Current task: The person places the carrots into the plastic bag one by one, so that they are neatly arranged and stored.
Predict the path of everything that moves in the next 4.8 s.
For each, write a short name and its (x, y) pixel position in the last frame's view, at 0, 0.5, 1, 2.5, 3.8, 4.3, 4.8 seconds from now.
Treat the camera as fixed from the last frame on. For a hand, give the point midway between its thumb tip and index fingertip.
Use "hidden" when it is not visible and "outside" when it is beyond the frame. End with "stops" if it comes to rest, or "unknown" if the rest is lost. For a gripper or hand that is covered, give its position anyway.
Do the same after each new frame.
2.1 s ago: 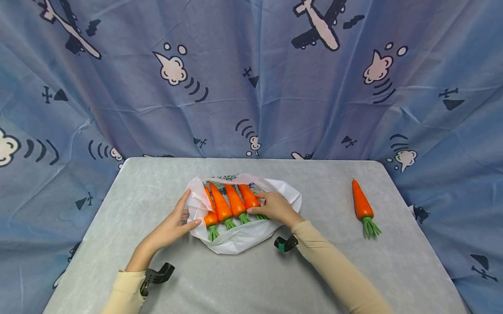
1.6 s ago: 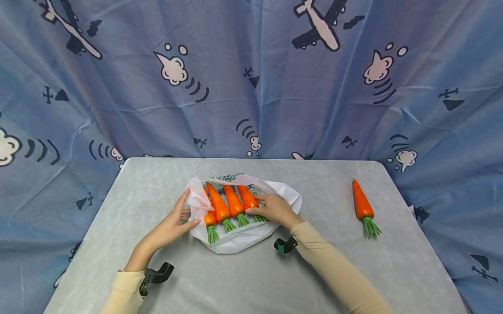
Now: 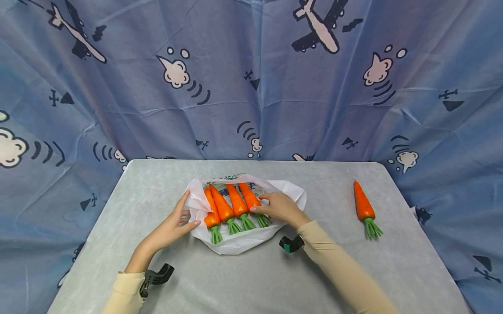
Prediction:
right hand: (263, 203) (267, 202) (266, 200) (308, 188) (363, 190) (373, 196) (371, 204)

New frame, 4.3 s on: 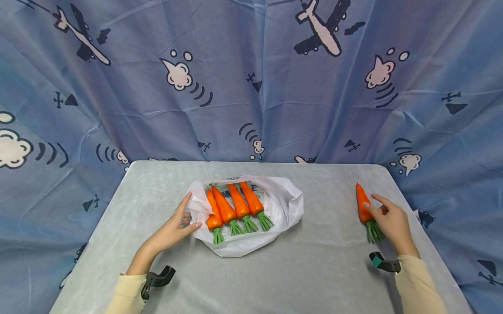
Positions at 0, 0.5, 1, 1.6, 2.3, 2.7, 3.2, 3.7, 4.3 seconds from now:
orange carrot with green top: (365, 207) (364, 206) (361, 205) (354, 205) (354, 205) (348, 199) (334, 195) (317, 198) (301, 201)
right hand: (375, 199) (373, 206) (368, 208) (362, 208) (362, 207) (356, 202) (342, 197) (325, 202) (310, 207)

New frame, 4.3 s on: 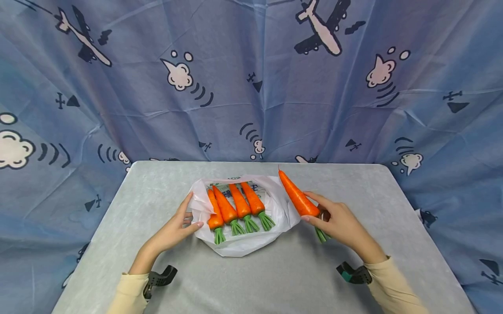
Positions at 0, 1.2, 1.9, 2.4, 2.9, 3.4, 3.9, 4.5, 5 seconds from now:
orange carrot with green top: (302, 201) (281, 212) (274, 205) (271, 201) (267, 197) (265, 194) stops
right hand: (310, 206) (289, 214) (281, 206) (278, 203) (275, 199) stops

